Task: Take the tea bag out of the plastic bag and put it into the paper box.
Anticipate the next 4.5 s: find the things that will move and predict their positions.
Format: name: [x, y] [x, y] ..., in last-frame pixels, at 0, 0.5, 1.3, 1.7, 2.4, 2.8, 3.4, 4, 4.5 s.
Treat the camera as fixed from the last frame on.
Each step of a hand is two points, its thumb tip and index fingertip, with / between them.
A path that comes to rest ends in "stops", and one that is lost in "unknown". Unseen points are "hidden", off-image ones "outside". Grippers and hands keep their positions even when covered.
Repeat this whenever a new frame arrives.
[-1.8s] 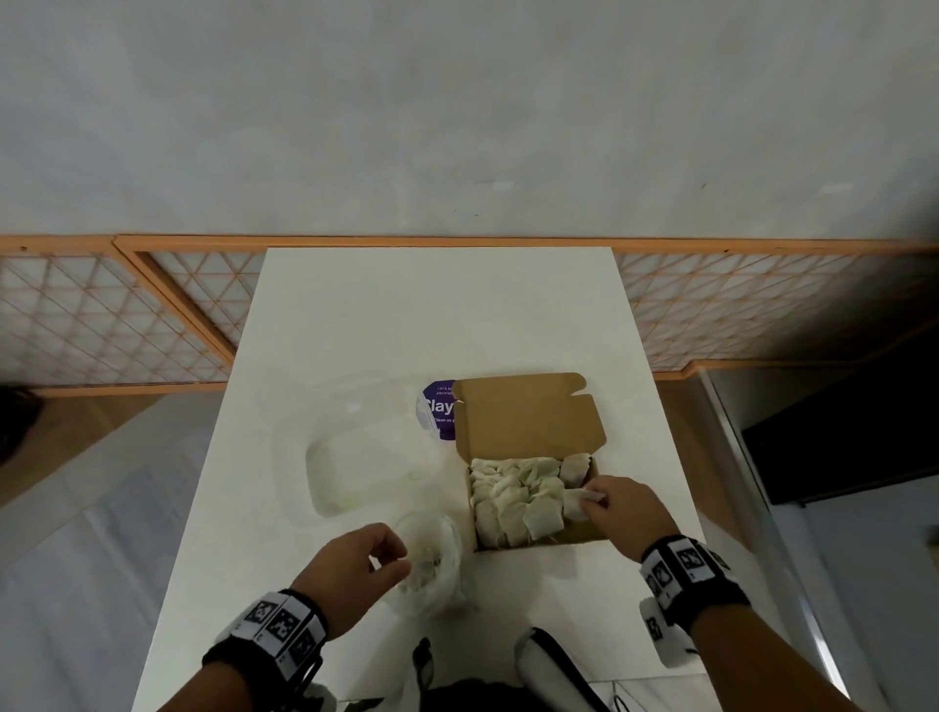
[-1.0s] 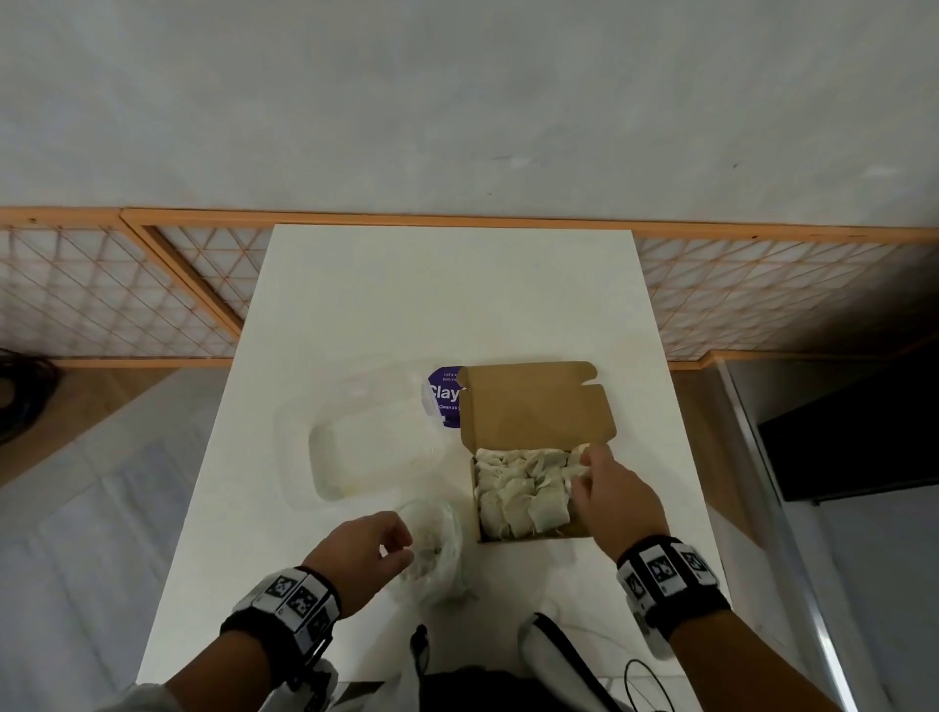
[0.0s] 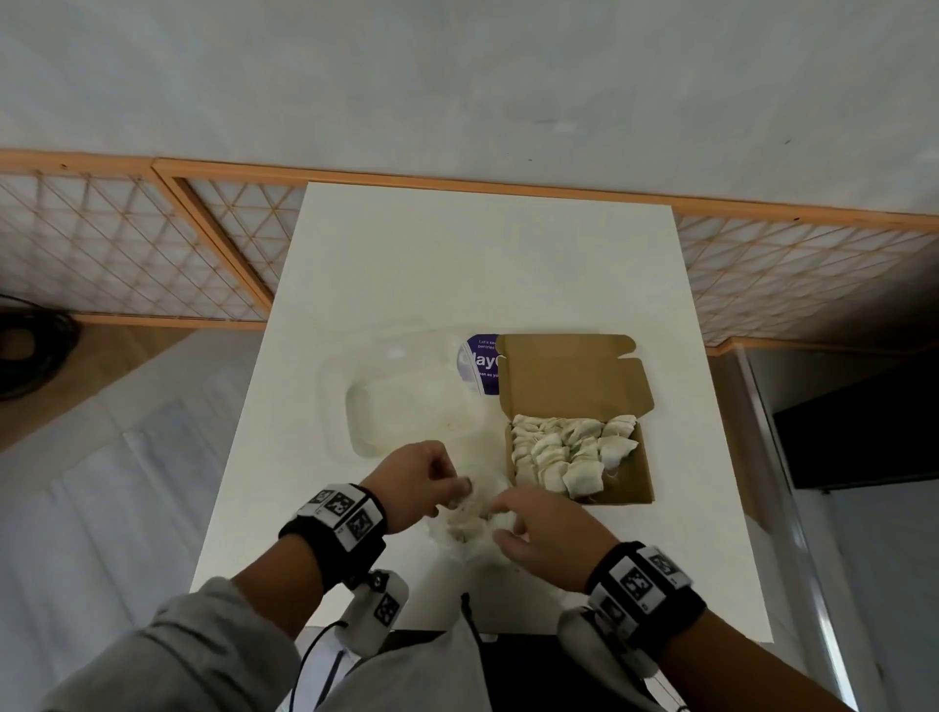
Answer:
white tea bag: [467, 496] [476, 470] [460, 485] [444, 507] [428, 509] [449, 504] [490, 505] [480, 502] [433, 509]
small clear plastic bag: [465, 526] [465, 526] [465, 526] [460, 536] [463, 533] [478, 540] stops
left hand: [471, 485]/[449, 484] [490, 483]/[483, 448] [442, 469]/[446, 469] [432, 499]/[432, 503] [416, 501]/[415, 507] [442, 496]/[446, 495] [483, 492]/[490, 498] [473, 482]/[484, 484] [426, 483]/[440, 485]
right hand: [493, 528]/[488, 507] [502, 472]/[494, 473] [507, 472]/[492, 469] [472, 497]/[464, 492] [464, 499]/[465, 497] [489, 490]/[481, 458] [519, 464]/[511, 427] [497, 475]/[470, 431] [470, 478]/[460, 475]

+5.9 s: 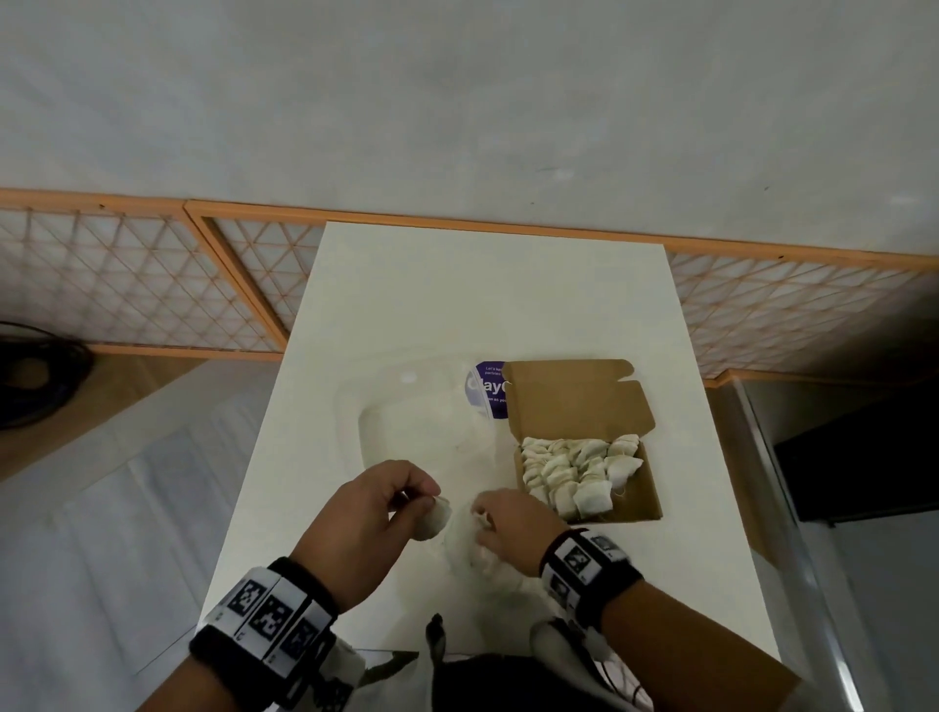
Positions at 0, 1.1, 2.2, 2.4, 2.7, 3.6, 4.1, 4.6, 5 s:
white tea bag: [433, 518] [466, 526] [502, 469] [527, 453] [593, 445] [624, 468] [624, 462] [630, 478] [630, 478]
small clear plastic bag: [484, 549] [488, 548] [488, 548] [488, 548] [488, 548] [488, 548] [488, 548] [482, 532] [477, 517]
left hand: [425, 500]/[437, 503] [460, 509]/[472, 513] [492, 449]/[505, 449] [509, 448]/[520, 446] [520, 453]/[528, 449] [456, 528]/[460, 533] [465, 534]/[465, 537] [459, 541]/[467, 529] [452, 526]/[463, 499]
right hand: [475, 524]/[476, 517] [515, 490]/[501, 477] [492, 486]/[495, 492] [506, 471]/[507, 484] [583, 456]/[582, 460] [626, 487]/[623, 482] [630, 460]/[628, 449] [493, 526]/[481, 526] [484, 523]/[483, 519]

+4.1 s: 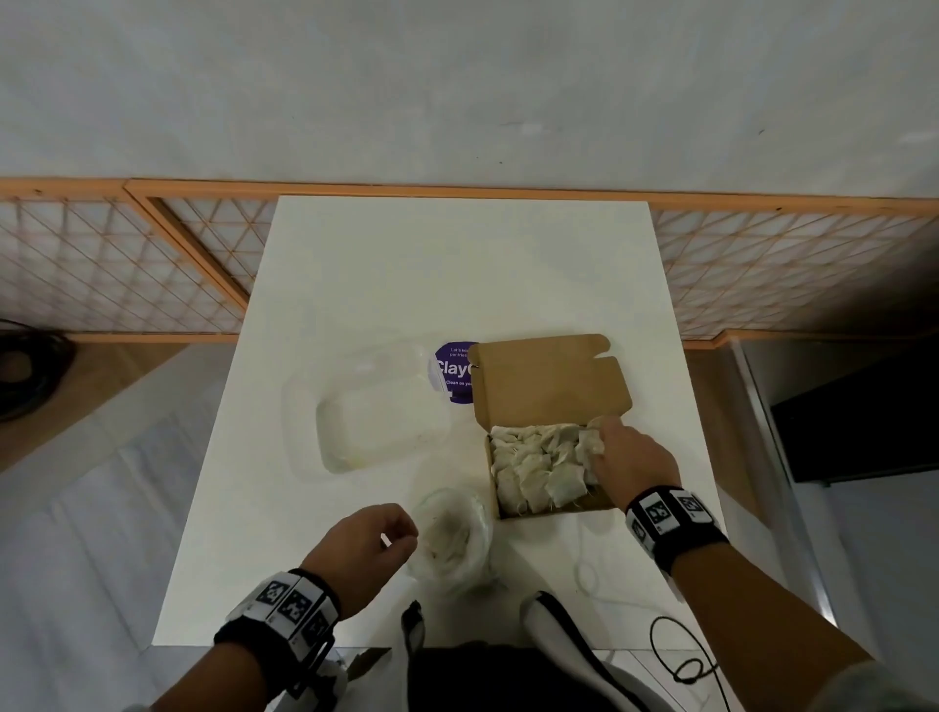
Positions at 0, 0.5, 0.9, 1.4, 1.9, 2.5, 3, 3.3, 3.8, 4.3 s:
white tea bag: [591, 448] [592, 469] stops
white tea bag: hidden hidden hidden hidden [424, 515] [422, 509] [415, 474] [363, 452] [389, 455] [422, 429]
small clear plastic bag: [450, 539] [430, 534] [414, 526] [360, 575] stops
left hand: [414, 535]/[414, 539] [414, 539]/[424, 524] [404, 525]/[419, 495] [402, 521]/[409, 494] [438, 525]/[442, 494] [422, 500]/[420, 506] [415, 487]/[393, 485] [355, 452]/[347, 436] [391, 439]/[386, 442] [383, 429]/[399, 423]
right hand: [598, 446]/[598, 432] [446, 524]/[437, 523] [443, 517]/[444, 512] [441, 505]/[455, 507] [444, 487]/[462, 490] [480, 403]/[477, 377] [462, 434]/[455, 419] [470, 435]/[463, 433] [434, 457]/[453, 457] [419, 440]/[432, 415]

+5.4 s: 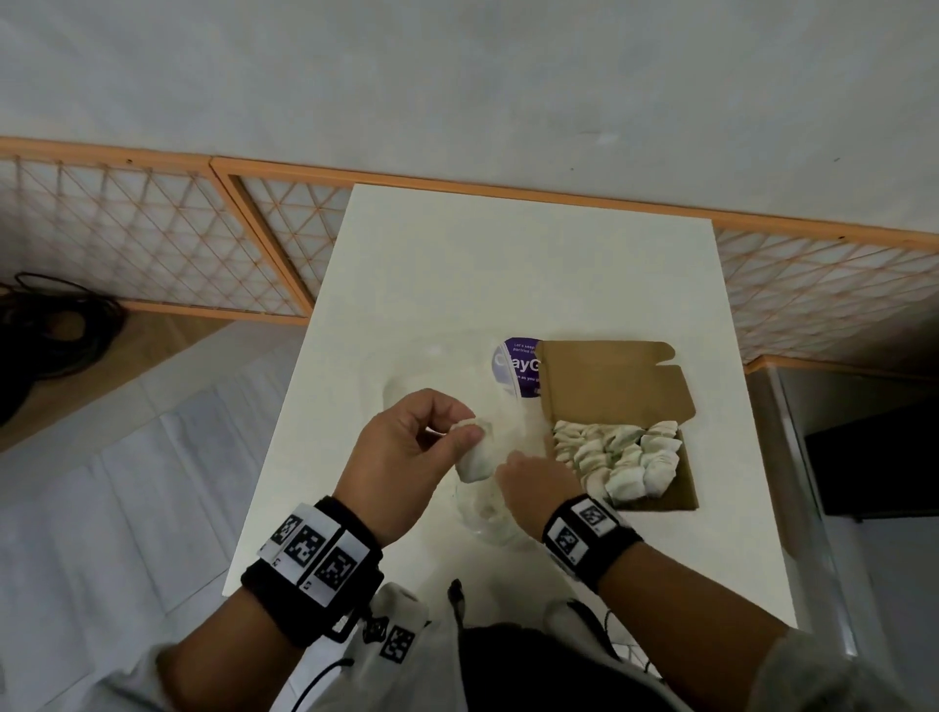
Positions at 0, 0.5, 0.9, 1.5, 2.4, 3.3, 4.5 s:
white tea bag: [474, 451] [468, 458] [471, 461] [489, 494] [524, 475] [520, 485] [527, 428]
small clear plastic bag: [489, 511] [492, 505] [510, 497] stops
left hand: [474, 429]/[470, 428] [468, 437]/[466, 439] [470, 440]/[468, 444] [494, 482]/[490, 486] [520, 480]/[518, 481] [515, 470]/[513, 470] [522, 401]/[536, 394]
right hand: [512, 480]/[504, 477] [512, 475]/[509, 472] [520, 456]/[525, 464] [528, 451]/[535, 459] [571, 417]/[567, 434] [560, 432]/[536, 439] [536, 430]/[526, 447]

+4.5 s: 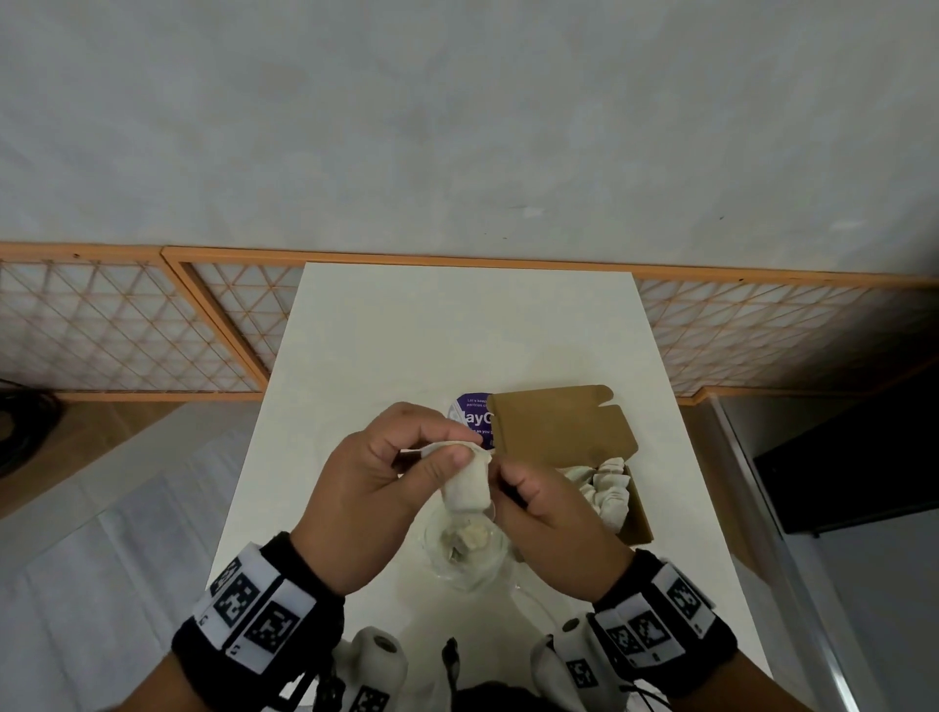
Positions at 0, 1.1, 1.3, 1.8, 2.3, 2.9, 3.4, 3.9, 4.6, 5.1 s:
white tea bag: [467, 479] [494, 518] [492, 502] [481, 504] [484, 485] [628, 487] [614, 526] [621, 525] [627, 518] [627, 518]
left hand: [456, 454]/[469, 446] [503, 507]/[508, 505] [493, 501]/[499, 501] [495, 492]/[501, 484] [493, 483]/[503, 466] [496, 508]/[498, 501] [454, 569]/[452, 554] [451, 568]/[448, 561] [449, 576]/[443, 566] [449, 576]/[441, 565]
right hand: [478, 479]/[470, 497] [541, 426]/[510, 413] [541, 452]/[515, 441] [508, 459]/[496, 469] [499, 496]/[494, 505] [633, 488]/[640, 494] [616, 518]/[627, 522] [622, 518]/[631, 504] [485, 534]/[482, 537] [476, 539]/[465, 523]

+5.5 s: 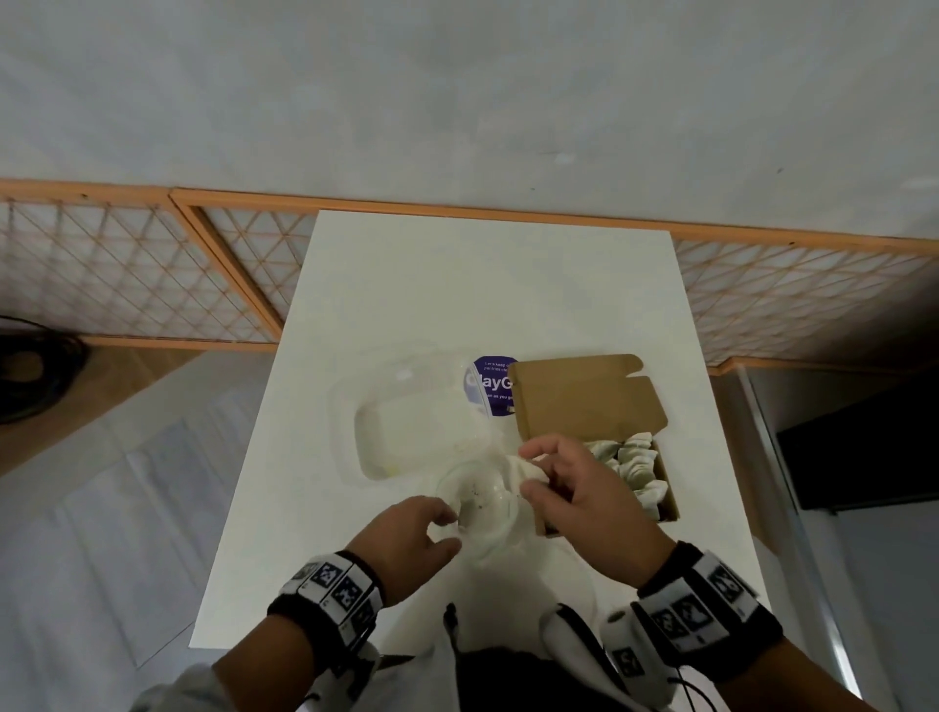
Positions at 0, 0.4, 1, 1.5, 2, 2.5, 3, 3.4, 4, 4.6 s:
white tea bag: [525, 474] [515, 478] [510, 482] [477, 476] [421, 487] [401, 517] [413, 509] [486, 511] [505, 492] [463, 491]
small clear plastic bag: [478, 504] [478, 504] [478, 504] [478, 504] [478, 504] [448, 515] [487, 530] stops
left hand: [463, 536]/[458, 511] [515, 492]/[518, 486] [464, 442]/[480, 435] [481, 483]/[481, 456] [416, 478]/[416, 482] [400, 507]/[394, 515] [414, 497]/[408, 509] [486, 507]/[483, 511] [507, 481]/[502, 485] [457, 474]/[460, 478]
right hand: [523, 484]/[519, 457] [539, 467]/[519, 460] [529, 479]/[509, 485] [489, 467]/[492, 500] [467, 482]/[466, 490] [457, 518]/[459, 504] [495, 463]/[505, 488] [532, 447]/[529, 485] [535, 477]/[534, 485] [505, 448]/[491, 451]

